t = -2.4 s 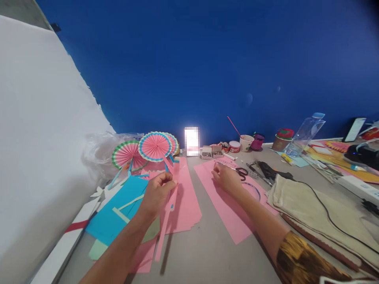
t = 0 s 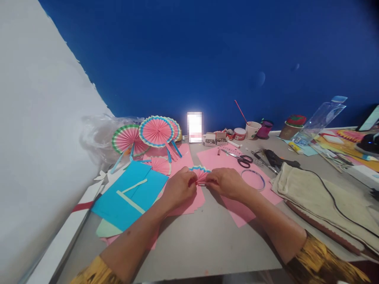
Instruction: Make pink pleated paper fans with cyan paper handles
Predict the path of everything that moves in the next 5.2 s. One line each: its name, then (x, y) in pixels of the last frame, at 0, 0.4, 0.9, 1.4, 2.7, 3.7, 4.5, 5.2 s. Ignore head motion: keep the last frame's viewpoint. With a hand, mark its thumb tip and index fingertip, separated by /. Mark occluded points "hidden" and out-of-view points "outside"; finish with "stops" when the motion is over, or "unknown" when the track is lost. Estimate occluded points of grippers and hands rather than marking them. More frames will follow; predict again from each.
right hand: (205, 183)/(208, 186) (204, 183)/(204, 184) (205, 182)/(209, 185) (206, 180)/(213, 183) (210, 175)/(215, 176) (208, 178)/(206, 171) (206, 180)/(208, 180) (199, 183)/(201, 180)

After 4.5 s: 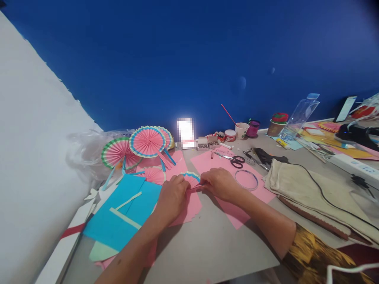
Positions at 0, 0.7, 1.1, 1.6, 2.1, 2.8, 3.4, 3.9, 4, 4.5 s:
pink pleated paper fan with blue and cream rim: (192, 181) (194, 182) (189, 175) (187, 171) (186, 174) (188, 159) (191, 160) (197, 162) stops
left hand: (184, 188)/(188, 194) (191, 187)/(191, 192) (184, 186)/(190, 190) (178, 185)/(173, 193) (182, 188)/(182, 189) (176, 175)/(174, 174) (182, 173)/(178, 178) (189, 178)/(186, 183) (188, 178)/(185, 183) (187, 175)/(180, 180)
right hand: (202, 185)/(204, 185) (195, 189)/(197, 186) (203, 178)/(195, 179) (212, 173)/(212, 174) (194, 198)/(197, 201) (189, 200)/(189, 193) (205, 162)/(207, 170) (216, 152)/(219, 161) (218, 149)/(216, 157) (210, 158)/(217, 169)

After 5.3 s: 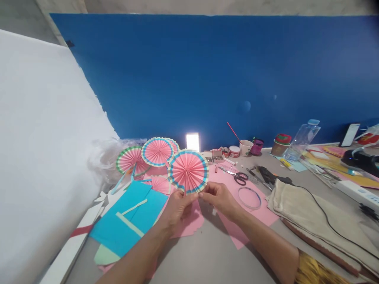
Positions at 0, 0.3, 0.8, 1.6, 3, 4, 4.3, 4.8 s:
pink pleated paper fan with blue and cream rim: (188, 171) (192, 173) (194, 174) (194, 173) (190, 173) (186, 171) (205, 184) (207, 189)
left hand: (199, 192)/(185, 198) (200, 196)/(190, 199) (196, 197)/(185, 199) (198, 196)/(186, 199) (197, 196)/(184, 200) (193, 188)/(181, 200) (199, 193)/(191, 203) (197, 191)/(186, 203)
right hand: (198, 194)/(204, 197) (199, 190)/(204, 192) (203, 187)/(211, 193) (201, 194)/(210, 196) (206, 182)/(204, 188) (216, 170)/(206, 180) (222, 166)/(217, 174) (221, 169)/(225, 179)

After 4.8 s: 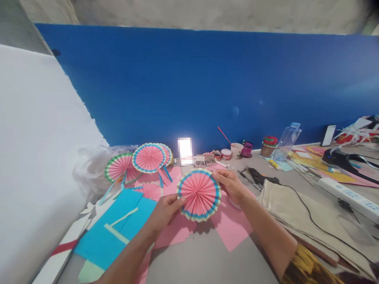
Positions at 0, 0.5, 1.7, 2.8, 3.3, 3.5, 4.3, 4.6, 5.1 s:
pink pleated paper fan with blue and cream rim: (198, 194) (194, 193) (172, 172) (181, 188) (164, 184) stops
black-handled scissors: (226, 179) (226, 179) (218, 164) (207, 176) (197, 184) (193, 187) stops
left hand: (188, 197)/(178, 210) (183, 194)/(172, 207) (167, 184)/(169, 200) (176, 191)/(177, 194) (168, 184)/(165, 182) stops
right hand: (212, 174)/(215, 184) (225, 163)/(227, 173) (214, 173)/(214, 172) (196, 188)/(201, 186) (195, 185)/(195, 198) (190, 192)/(191, 205) (189, 194)/(195, 207) (189, 195)/(196, 206) (190, 198)/(195, 206)

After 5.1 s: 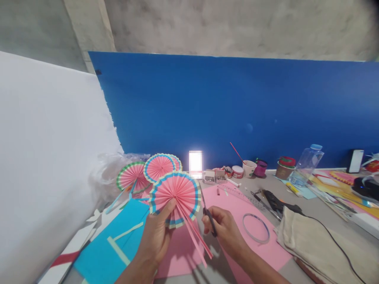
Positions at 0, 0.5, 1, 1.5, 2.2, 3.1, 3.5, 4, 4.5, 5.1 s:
pink pleated paper fan with blue and cream rim: (175, 199) (173, 198) (173, 198) (196, 213) (190, 236) (190, 228) (181, 238) (184, 224) (207, 207) (203, 201)
black-handled scissors: (205, 207) (205, 207) (207, 208) (227, 193) (211, 210) (219, 197) (214, 211) (215, 204) (226, 194) (231, 188)
left hand: (179, 198)/(176, 194) (178, 198)/(174, 195) (177, 199)/(175, 197) (187, 210)/(189, 203) (202, 222)/(205, 202) (195, 210)/(195, 204) (188, 212)/(191, 196) (190, 203)/(188, 185) (201, 209)/(213, 202) (193, 190)/(181, 174)
right hand: (202, 218)/(207, 229) (202, 218)/(207, 229) (204, 213)/(208, 230) (214, 208)/(217, 204) (199, 224)/(208, 221) (207, 210)/(211, 205) (216, 222)/(216, 226) (210, 210)/(213, 213) (219, 196)/(217, 201) (220, 202)/(224, 194)

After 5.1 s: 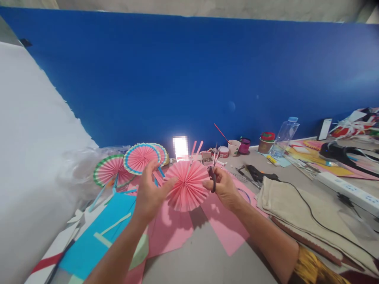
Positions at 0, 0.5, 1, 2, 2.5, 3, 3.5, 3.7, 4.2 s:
pink pleated paper fan with blue and cream rim: (186, 185) (171, 176) (171, 176) (171, 173) (169, 174) (168, 175) (168, 175) (167, 176) (164, 175)
black-handled scissors: (213, 169) (204, 175) (201, 180) (202, 177) (202, 178) (202, 179) (201, 179) stops
left hand: (174, 177)/(162, 162) (165, 172)/(163, 171) (166, 172)/(159, 168) (168, 176)/(161, 171) (165, 174)/(160, 170) (164, 172)/(158, 167) (165, 174)/(156, 172) (164, 173)/(155, 170) (161, 170)/(152, 170)
right hand: (203, 184)/(207, 175) (200, 182)/(198, 182) (198, 190)/(196, 191) (200, 184)/(198, 193) (200, 188)/(204, 195) (201, 189)/(205, 195) (199, 189)/(204, 197) stops

